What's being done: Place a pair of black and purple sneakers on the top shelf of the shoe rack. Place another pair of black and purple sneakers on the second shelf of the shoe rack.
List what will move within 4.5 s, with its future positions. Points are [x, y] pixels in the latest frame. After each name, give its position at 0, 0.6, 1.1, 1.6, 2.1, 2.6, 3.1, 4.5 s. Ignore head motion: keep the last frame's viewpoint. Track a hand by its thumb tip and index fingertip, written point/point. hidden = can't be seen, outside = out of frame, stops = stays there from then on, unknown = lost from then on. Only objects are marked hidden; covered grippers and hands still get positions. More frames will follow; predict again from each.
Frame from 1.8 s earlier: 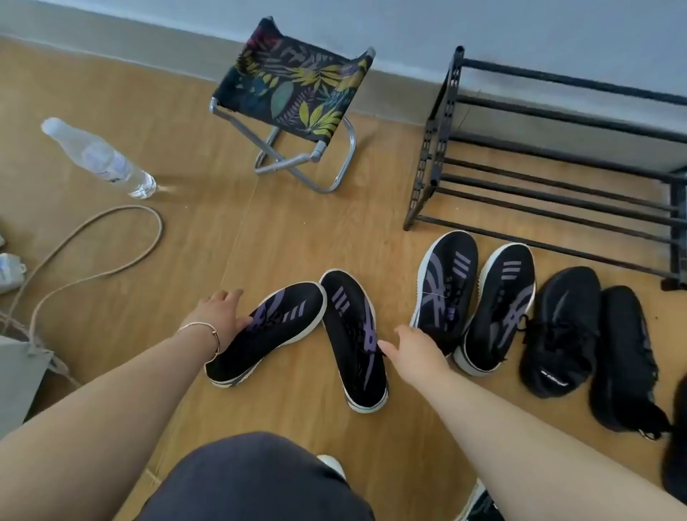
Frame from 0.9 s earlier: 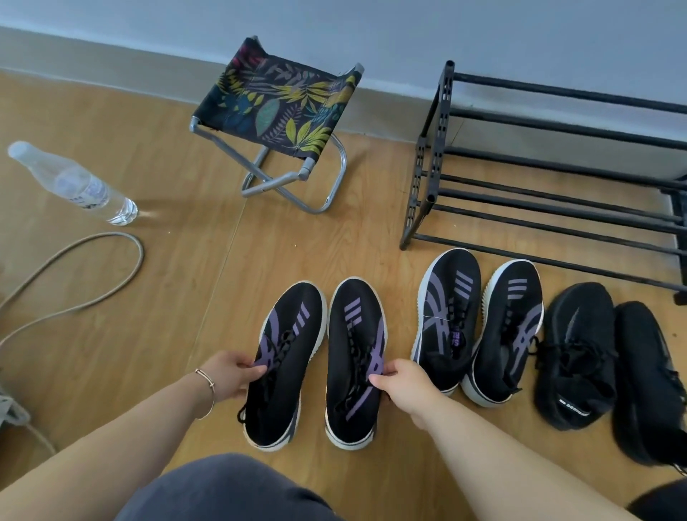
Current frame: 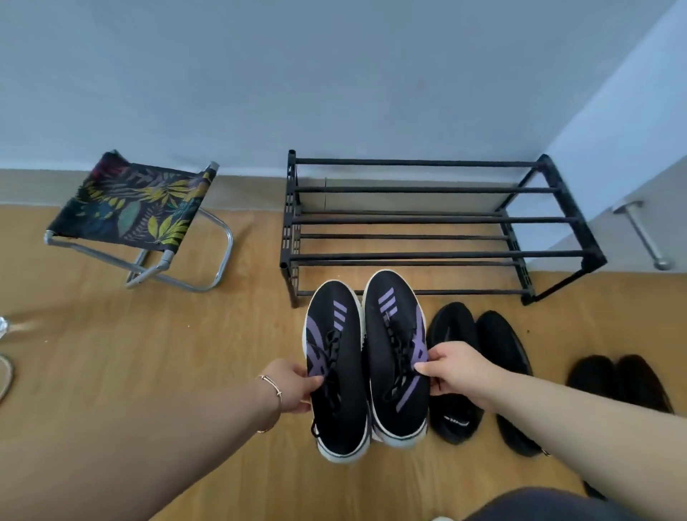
black and purple sneaker: [336, 368] [346, 291] [348, 289] [348, 287] [340, 251] [338, 245] [341, 283] [341, 283]
black and purple sneaker: [396, 358] [393, 282] [396, 282] [393, 281] [383, 245] [381, 242] [388, 281] [388, 281]
black and gray-purple sneaker: [406, 346] [406, 346] [406, 346] [406, 346] [406, 346] [406, 346] [406, 346] [397, 367]
left hand: [319, 377]/[315, 389] [330, 294]/[329, 299] [335, 325]/[323, 300] [340, 335]/[328, 317] [326, 290]/[317, 285] [327, 293]/[317, 280] [339, 313]/[319, 285] [329, 400]/[318, 386]
right hand: [417, 366]/[414, 370] [406, 285]/[403, 291] [399, 322]/[401, 296] [404, 330]/[408, 310] [392, 288]/[398, 271] [389, 286]/[390, 273] [400, 309]/[402, 283] [402, 400]/[407, 387]

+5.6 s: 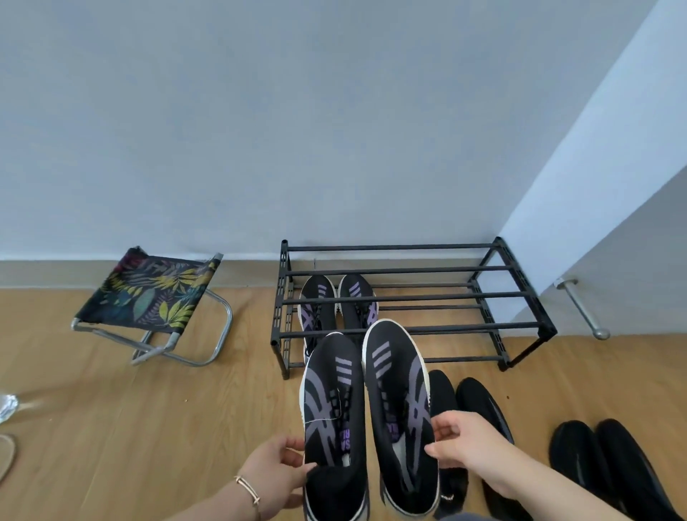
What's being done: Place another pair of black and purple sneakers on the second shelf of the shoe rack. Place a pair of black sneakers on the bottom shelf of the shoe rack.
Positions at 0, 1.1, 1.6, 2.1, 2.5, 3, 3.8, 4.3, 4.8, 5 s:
black and gray-purple sneaker: [334, 428] [315, 290] [311, 285] stops
black and gray-purple sneaker: [400, 417] [364, 287] [359, 283] stops
black sneaker: [444, 414] [444, 414] [444, 414] [444, 414] [444, 414] [444, 414] [444, 414] [447, 433] [449, 439] [443, 441]
black sneaker: [488, 424] [488, 424] [488, 424] [488, 424] [488, 424] [488, 424] [488, 424] [494, 445] [489, 448] [489, 453]
left hand: [316, 474]/[309, 457] [297, 309]/[294, 300] [294, 307]/[293, 300] [291, 295]/[287, 295] [333, 275]/[317, 247] [429, 308]/[415, 272] [438, 424]/[426, 391] [429, 456]/[411, 432] [442, 480]/[421, 454] [433, 478]/[416, 450]
right hand: [428, 456]/[423, 435] [380, 299]/[379, 300] [379, 293]/[378, 288] [381, 287]/[389, 272] [409, 293]/[422, 262] [549, 325]/[557, 289] [536, 448]/[542, 441] [514, 477]/[517, 473] [508, 487]/[508, 474] [504, 494]/[506, 478]

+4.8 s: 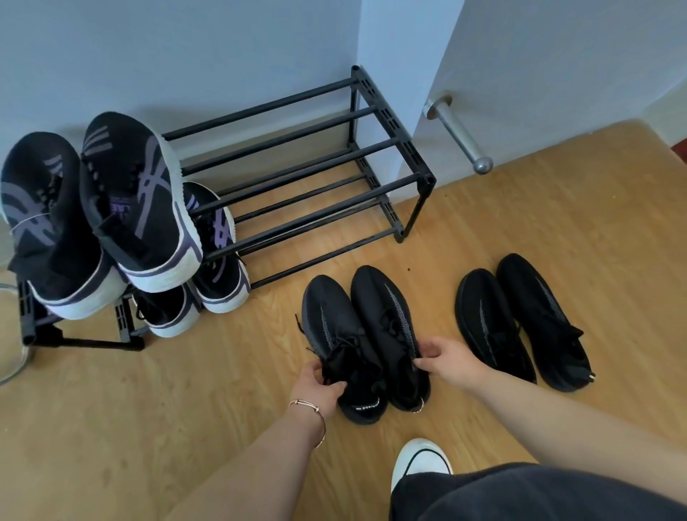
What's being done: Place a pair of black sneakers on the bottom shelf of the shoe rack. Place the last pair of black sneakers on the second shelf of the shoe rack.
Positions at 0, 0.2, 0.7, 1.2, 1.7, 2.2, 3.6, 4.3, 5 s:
black sneaker: [342, 348] [335, 353] [319, 316] [293, 253] [290, 229] [287, 222] [283, 217] stops
black sneaker: [390, 337] [387, 345] [372, 309] [341, 235] [332, 208] [330, 204] [327, 199] stops
left hand: [347, 387]/[326, 366] [335, 391]/[319, 366] [311, 352]/[296, 323] [288, 282]/[279, 265] [286, 254]/[290, 256] [289, 237]/[287, 233] [351, 308]/[339, 240] [440, 343]/[431, 281] [475, 342]/[449, 310]
right hand: [416, 365]/[417, 349] [411, 376]/[414, 356] [399, 335]/[401, 317] [364, 248]/[366, 233] [356, 222]/[355, 220] [353, 217]/[355, 217] [496, 314]/[499, 255] [565, 336]/[588, 288] [575, 321]/[579, 312]

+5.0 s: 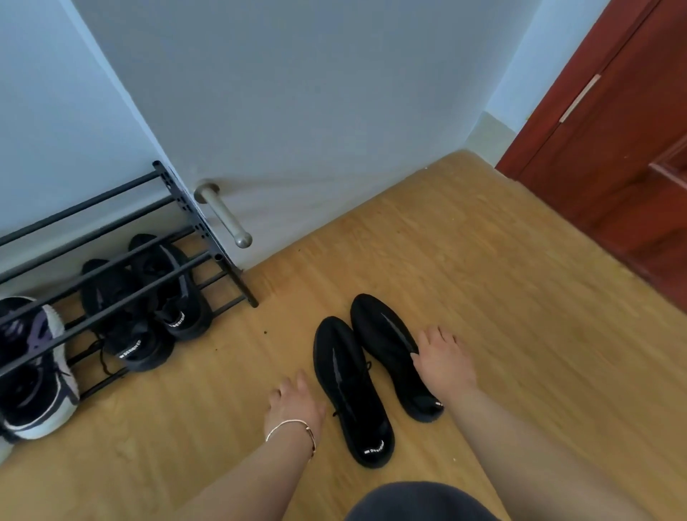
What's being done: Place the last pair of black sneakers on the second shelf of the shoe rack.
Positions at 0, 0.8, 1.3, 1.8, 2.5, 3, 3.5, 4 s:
black sneaker: [352, 391] [354, 384] [317, 377] [204, 385] [13, 348] [34, 304] [30, 286] [15, 287]
black sneaker: [395, 356] [395, 360] [364, 374] [220, 407] outside [28, 288] [35, 263] outside
left hand: [319, 399]/[298, 370] [353, 403]/[345, 404] [309, 399]/[297, 383] [183, 420]/[175, 397] outside [1, 319]/[5, 332] outside outside
right hand: [414, 352]/[421, 340] [414, 363]/[413, 353] [388, 379]/[392, 362] [287, 382]/[292, 360] [127, 318]/[135, 290] [111, 256]/[120, 254] [109, 238]/[113, 248] [85, 232]/[84, 253]

